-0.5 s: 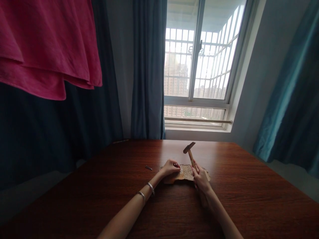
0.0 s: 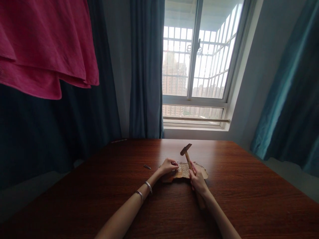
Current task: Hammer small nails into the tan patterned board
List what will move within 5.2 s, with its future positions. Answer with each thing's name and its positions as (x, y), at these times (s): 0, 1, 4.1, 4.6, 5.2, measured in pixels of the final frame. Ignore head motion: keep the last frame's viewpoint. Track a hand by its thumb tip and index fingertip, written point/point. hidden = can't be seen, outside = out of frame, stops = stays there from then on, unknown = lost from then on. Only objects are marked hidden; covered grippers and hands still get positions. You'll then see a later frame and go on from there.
right hand: (189, 169)/(190, 161) (190, 171)/(191, 162) (191, 176)/(185, 163) stops

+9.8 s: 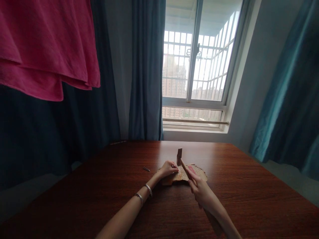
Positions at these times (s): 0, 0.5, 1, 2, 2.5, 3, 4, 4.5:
wooden-handled hammer: (188, 174) (189, 176) (201, 176) (218, 178) (216, 180) (217, 181) stops
left hand: (179, 170)/(177, 171) (179, 170)/(178, 171) (178, 170)/(179, 163) (168, 185)/(169, 165) (167, 186)/(168, 161) unknown

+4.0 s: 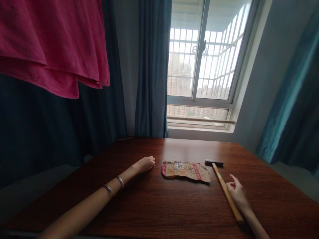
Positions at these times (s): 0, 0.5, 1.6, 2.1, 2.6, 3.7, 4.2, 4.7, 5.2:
small metal nail: hidden (154, 164) (184, 184) (190, 169) (184, 161) stops
left hand: (153, 165)/(153, 168) (154, 165)/(153, 168) (182, 191)/(182, 192) (175, 170)/(177, 159) (180, 166)/(181, 159) (182, 166)/(182, 163) (184, 164)/(183, 163) stops
right hand: (228, 182)/(231, 175) (229, 183)/(231, 177) (187, 186)/(185, 189) (189, 169)/(189, 171) (184, 161)/(183, 162) (184, 164)/(183, 165) (184, 165)/(183, 165) (185, 165)/(183, 165) (193, 163)/(192, 158)

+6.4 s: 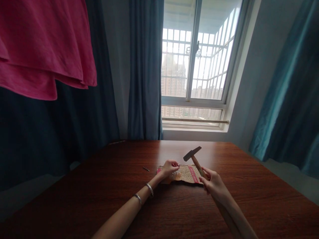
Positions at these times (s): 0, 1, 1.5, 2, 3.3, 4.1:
wooden-handled hammer: (202, 172) (194, 172) (190, 171) stops

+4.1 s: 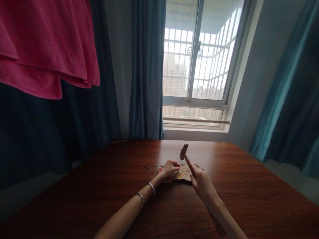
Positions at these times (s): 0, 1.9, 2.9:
wooden-handled hammer: (192, 169) (198, 175) (223, 186)
left hand: (180, 168)/(180, 169) (180, 168)/(180, 168) (164, 151)/(166, 151)
right hand: (194, 177)/(187, 160) (197, 179)/(195, 168) (223, 188)/(222, 185)

